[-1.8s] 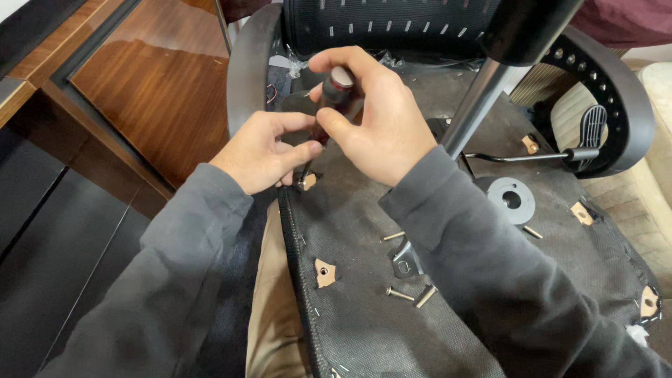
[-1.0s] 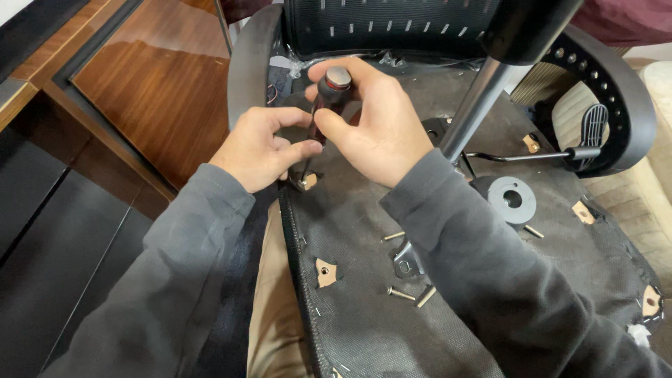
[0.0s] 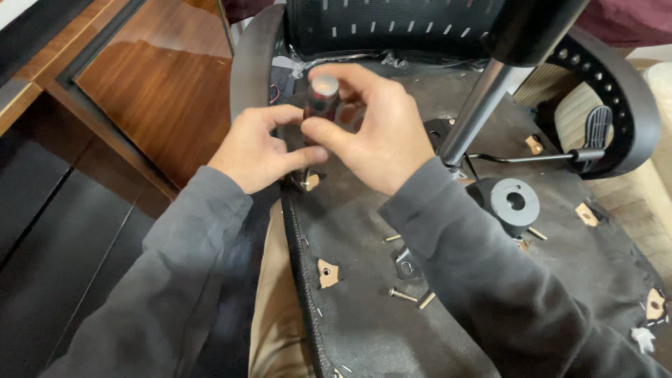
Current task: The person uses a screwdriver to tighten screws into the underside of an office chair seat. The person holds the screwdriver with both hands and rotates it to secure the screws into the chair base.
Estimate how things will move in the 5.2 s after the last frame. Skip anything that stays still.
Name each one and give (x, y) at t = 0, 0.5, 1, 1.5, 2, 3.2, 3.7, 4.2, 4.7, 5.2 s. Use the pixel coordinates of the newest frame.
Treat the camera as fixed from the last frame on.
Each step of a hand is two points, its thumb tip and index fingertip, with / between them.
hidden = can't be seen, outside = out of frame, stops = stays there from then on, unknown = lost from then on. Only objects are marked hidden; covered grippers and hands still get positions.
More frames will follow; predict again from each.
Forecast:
black and red screwdriver: (318, 118) (322, 113) (320, 118) (318, 114) (323, 120) (324, 123) (326, 129) (320, 120) (314, 117) (312, 113)
left hand: (322, 155)/(320, 134) (319, 153)/(321, 133) (323, 158)/(313, 132) (321, 155)/(319, 133) (325, 159)/(324, 136) (326, 161)/(321, 138) (329, 167)/(322, 135) (329, 162)/(315, 134) (326, 156)/(315, 139) (318, 151)/(318, 129)
right hand: (315, 126)/(315, 83) (318, 113)/(316, 71) (309, 121)/(313, 82) (310, 118)/(314, 79) (312, 122)/(305, 83) (311, 128)/(303, 92) (308, 135)/(310, 97) (307, 121)/(305, 77) (312, 122)/(308, 75) (319, 114)/(315, 59)

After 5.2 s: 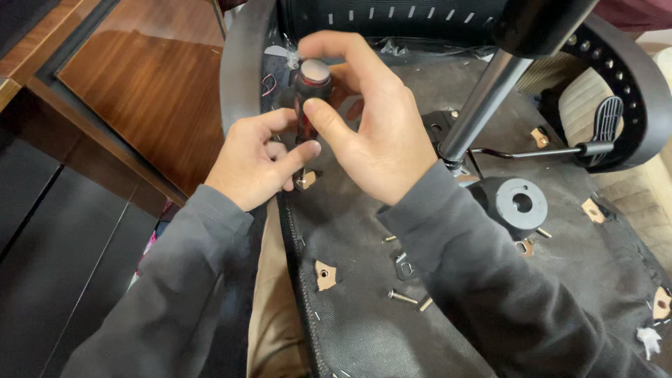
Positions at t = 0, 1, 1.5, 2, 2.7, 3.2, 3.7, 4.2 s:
black and red screwdriver: (309, 111) (304, 118) (304, 133) (308, 124) (316, 121) (317, 121) (324, 119) (326, 114)
left hand: (317, 151)/(317, 127) (312, 158)/(306, 133) (312, 168)/(309, 139) (320, 163)/(302, 139) (325, 157)/(316, 135) (326, 159)/(310, 134) (329, 158)/(325, 133) (333, 157)/(325, 133)
right hand: (315, 115)/(310, 55) (291, 121)/(277, 60) (283, 139)/(279, 93) (292, 129)/(294, 83) (306, 117)/(297, 74) (306, 117)/(302, 78) (317, 119)/(314, 70) (324, 118)/(324, 65)

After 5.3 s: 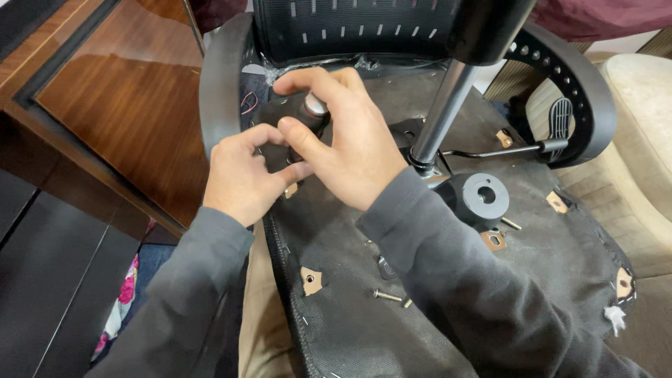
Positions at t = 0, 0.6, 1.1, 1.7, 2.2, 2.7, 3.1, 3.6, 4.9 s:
black and red screwdriver: (304, 132) (291, 126) (289, 125) (297, 129) (296, 124) (290, 133) (289, 136) (291, 137) (285, 138)
left hand: (311, 165)/(290, 145) (303, 162)/(293, 139) (294, 165)/(289, 147) (305, 165)/(283, 146) (305, 161)/(294, 138) (300, 167)/(297, 149) (296, 175)/(293, 150) (295, 173)/(280, 154) (301, 169)/(280, 150)
right hand: (288, 130)/(283, 83) (279, 127)/(290, 97) (273, 126)/(279, 88) (279, 128)/(285, 94) (288, 129)/(292, 91) (280, 136)/(276, 95) (284, 139)/(276, 94) (280, 144)/(274, 104) (283, 143)/(276, 100)

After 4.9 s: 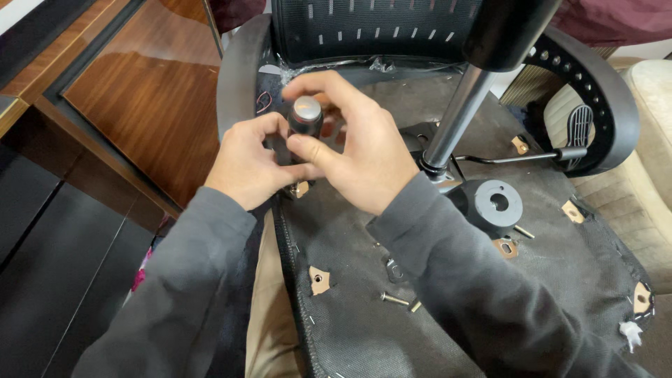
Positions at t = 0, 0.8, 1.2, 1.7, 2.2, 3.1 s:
black and red screwdriver: (301, 134) (339, 128) (323, 128) (320, 129) (314, 125) (306, 122)
left hand: (315, 166)/(295, 147) (287, 194)/(296, 172) (300, 186)/(303, 172) (297, 155)/(309, 131) (307, 161)/(310, 138) (305, 160)/(300, 137)
right hand: (300, 139)/(293, 96) (331, 121)/(345, 85) (319, 133)/(316, 92) (314, 125)/(312, 95) (314, 125)/(307, 85) (297, 114)/(295, 73)

